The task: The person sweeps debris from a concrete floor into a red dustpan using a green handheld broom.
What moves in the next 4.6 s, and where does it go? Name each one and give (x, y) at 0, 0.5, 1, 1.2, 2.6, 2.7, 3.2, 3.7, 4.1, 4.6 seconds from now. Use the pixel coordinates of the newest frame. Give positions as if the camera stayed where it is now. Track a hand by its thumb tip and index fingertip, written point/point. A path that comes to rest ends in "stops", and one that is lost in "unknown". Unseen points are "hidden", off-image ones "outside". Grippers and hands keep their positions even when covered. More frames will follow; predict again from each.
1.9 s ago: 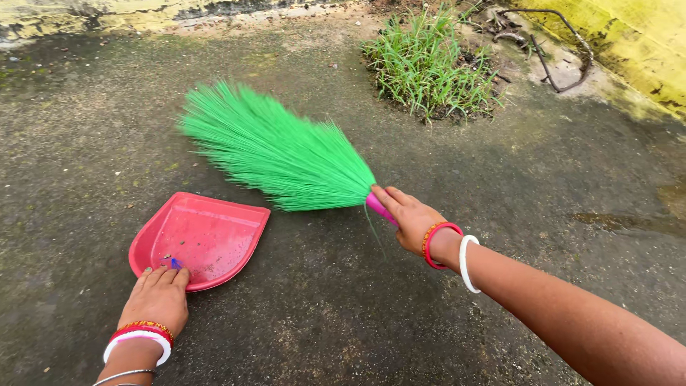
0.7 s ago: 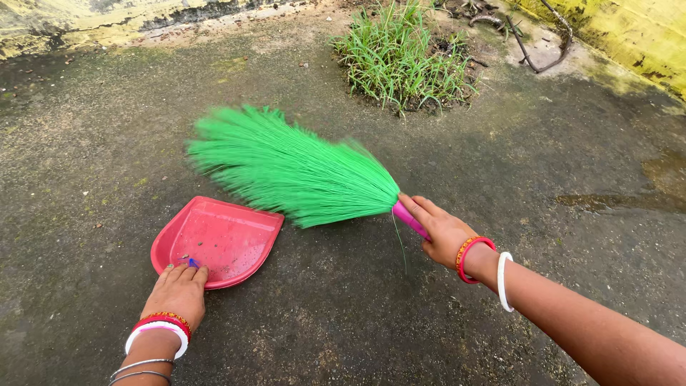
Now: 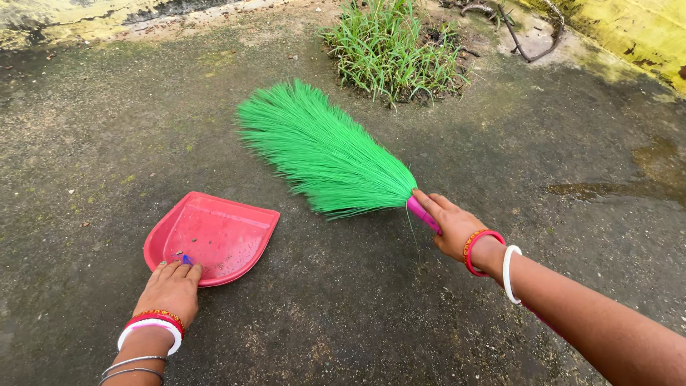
green broom with pink handle: (343, 163) (292, 199) (328, 138) (308, 186) (254, 178) (269, 155) (287, 170) (253, 161) (252, 99) (253, 72)
red plastic dustpan: (211, 238) (210, 247) (215, 240) (213, 241) (193, 251) (196, 247) (189, 249) (178, 250) (159, 239) (145, 227)
left hand: (185, 288)/(195, 264) (191, 286)/(201, 265) (187, 291)/(198, 266) (189, 289)/(199, 266) (180, 295)/(185, 273) (180, 293)/(184, 271) (174, 296)/(178, 275) (166, 294)/(169, 277) (150, 291)/(152, 271) (138, 277)/(139, 260)
right hand: (441, 236)/(415, 189) (413, 243)/(377, 201) (431, 221)/(410, 168) (421, 238)/(389, 195) (393, 223)/(357, 176) (400, 214)/(367, 161) (400, 215)/(368, 173) (392, 209)/(353, 160) (377, 160)/(345, 106) (374, 124)/(341, 70)

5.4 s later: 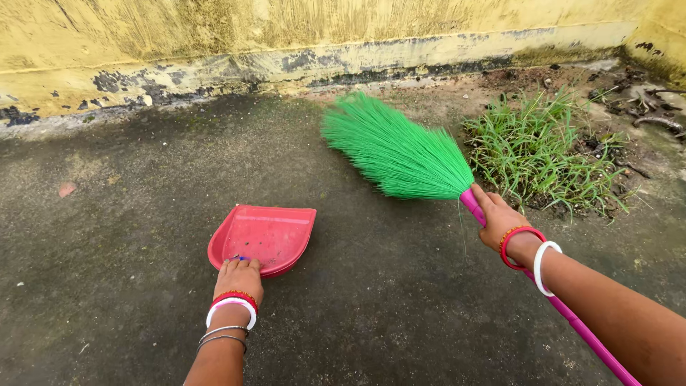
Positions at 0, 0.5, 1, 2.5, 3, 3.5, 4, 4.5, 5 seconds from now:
green broom with pink handle: (420, 162) (412, 186) (403, 188) (373, 159) (402, 186) (359, 195) (413, 155) (347, 191) (407, 163)
red plastic dustpan: (263, 238) (264, 255) (266, 260) (272, 263) (262, 266) (261, 268) (262, 271) (257, 271) (263, 268)
left hand: (250, 276)/(253, 266) (259, 291)/(258, 281) (263, 299)/(264, 285) (254, 308)/(255, 280) (249, 311)/(248, 285) (252, 310)/(250, 288) (251, 312)/(250, 293) (249, 313)/(249, 294) (258, 307)/(252, 289)
right hand: (487, 230)/(475, 182) (490, 250)/(471, 202) (473, 255)/(450, 207) (451, 232)/(424, 186) (461, 253)/(431, 214) (449, 247)/(412, 210) (462, 220)/(441, 178) (428, 234)/(391, 203) (452, 227)/(435, 186)

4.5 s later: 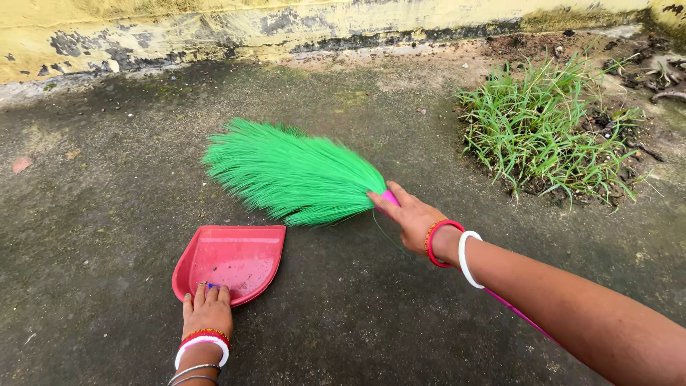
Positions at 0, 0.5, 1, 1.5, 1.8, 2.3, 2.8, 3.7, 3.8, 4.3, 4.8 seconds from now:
green broom with pink handle: (322, 180) (391, 147) (323, 190) (365, 138) (348, 173) (342, 135) (347, 168) (388, 108) (385, 120) (315, 164) (349, 132)
red plastic dustpan: (229, 262) (236, 258) (244, 254) (228, 256) (228, 254) (230, 255) (229, 254) (217, 259) stops
left hand: (220, 306)/(221, 286) (230, 300)/(225, 280) (238, 294)/(233, 273) (225, 295)/(218, 275) (224, 292)/(218, 274) (223, 293)/(221, 273) (221, 293)/(218, 272) (209, 302)/(204, 278) (208, 303)/(203, 279) (209, 301)/(203, 278) (212, 301)/(210, 280)
right hand: (409, 229)/(369, 193) (438, 220)/(422, 175) (411, 243)/(374, 207) (431, 213)/(410, 167) (426, 240)/(396, 196) (425, 208)/(412, 154) (422, 228)/(399, 185) (433, 190)/(429, 140) (432, 193)/(427, 146) (401, 219)/(371, 180) (415, 197)/(395, 154)

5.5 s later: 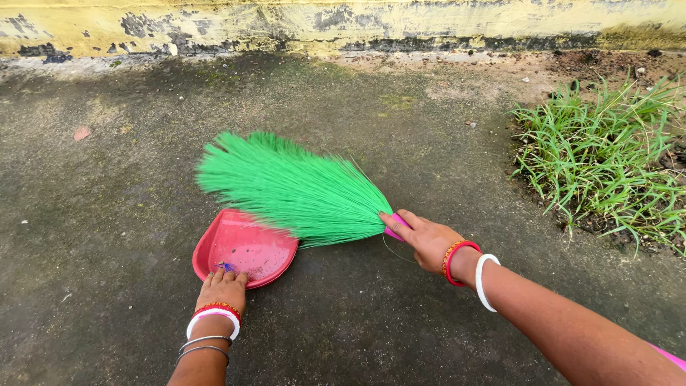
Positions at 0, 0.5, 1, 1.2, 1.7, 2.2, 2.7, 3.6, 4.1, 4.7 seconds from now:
green broom with pink handle: (322, 198) (346, 158) (317, 205) (334, 181) (369, 168) (391, 135) (361, 139) (373, 145) (355, 130) (309, 164)
red plastic dustpan: (244, 249) (251, 244) (237, 253) (243, 249) (236, 249) (243, 252) (235, 201) (239, 195) (241, 211) (240, 208)
left hand: (237, 288)/(242, 272) (237, 287)/(241, 267) (244, 283)/(248, 263) (246, 277)/(250, 254) (263, 252)/(265, 230) (228, 293)/(234, 275) (213, 237)/(213, 220) (216, 224)/(220, 205) (219, 236)/(224, 219) (221, 238)/(226, 223)
right hand: (421, 247)/(381, 213) (440, 225)/(410, 181) (424, 248)/(387, 209) (434, 243)/(404, 199) (452, 232)/(424, 187) (464, 221)/(449, 167) (440, 220)/(423, 165) (425, 226)/(414, 171) (419, 219)/(411, 163) (382, 227)/(359, 183)

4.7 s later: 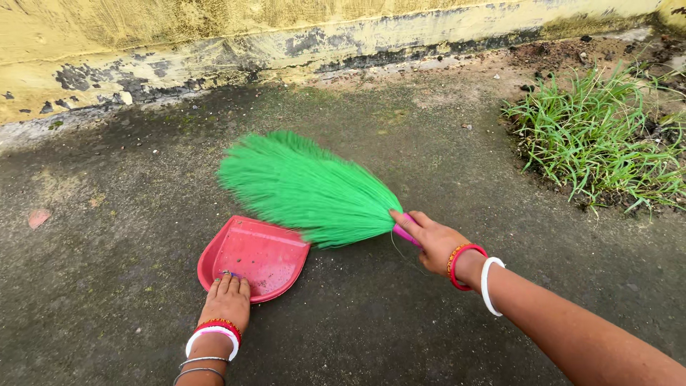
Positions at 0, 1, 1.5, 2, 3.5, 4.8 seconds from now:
green broom with pink handle: (334, 200) (357, 190) (414, 155) (344, 201) (359, 167) (494, 138)
red plastic dustpan: (254, 258) (254, 255) (256, 255) (255, 256) (259, 253) (238, 254)
left hand: (241, 297)/(241, 278) (240, 296)/(239, 272) (242, 295)/(242, 273) (242, 295)/(243, 274) (245, 292)/(245, 269) (235, 279)/(230, 276)
right hand: (425, 252)/(392, 211) (449, 260)/(422, 210) (475, 241)/(460, 189) (438, 260)/(406, 215) (451, 245)/(420, 190) (524, 230)/(528, 178)

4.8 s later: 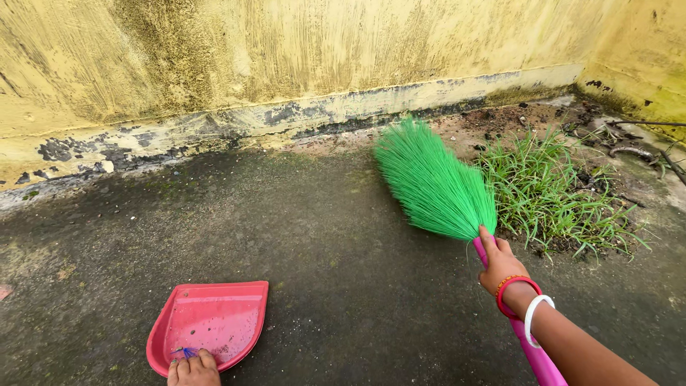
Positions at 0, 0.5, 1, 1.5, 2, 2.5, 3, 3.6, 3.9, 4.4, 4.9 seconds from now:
green broom with pink handle: (448, 193) (384, 213) (408, 210) (369, 202) (382, 212) (331, 220) (354, 230) (322, 204) (344, 219) (280, 246) (329, 208)
red plastic dustpan: (209, 325) (205, 327) (207, 331) (212, 328) (205, 328) (202, 326) (198, 328) (186, 328) (187, 329) (185, 326) (181, 331)
left hand: (205, 354)/(199, 351) (207, 367)/(195, 354) (204, 378)/(200, 361) (204, 377)/(202, 355) (204, 371)/(199, 359) (200, 368)/(193, 350) (197, 369)/(191, 353) (188, 370)/(180, 353) (186, 371)/(179, 355) (183, 372)/(180, 358) (176, 377)/(174, 358)
right hand: (486, 276)/(482, 226) (461, 280)/(440, 230) (467, 279)/(446, 231) (459, 270)/(434, 222) (453, 273)/(425, 229) (425, 276)/(396, 230) (434, 283)/(402, 240) (403, 276)/(380, 228) (404, 285)/(384, 239) (368, 301)/(338, 254) (405, 262)/(376, 221)

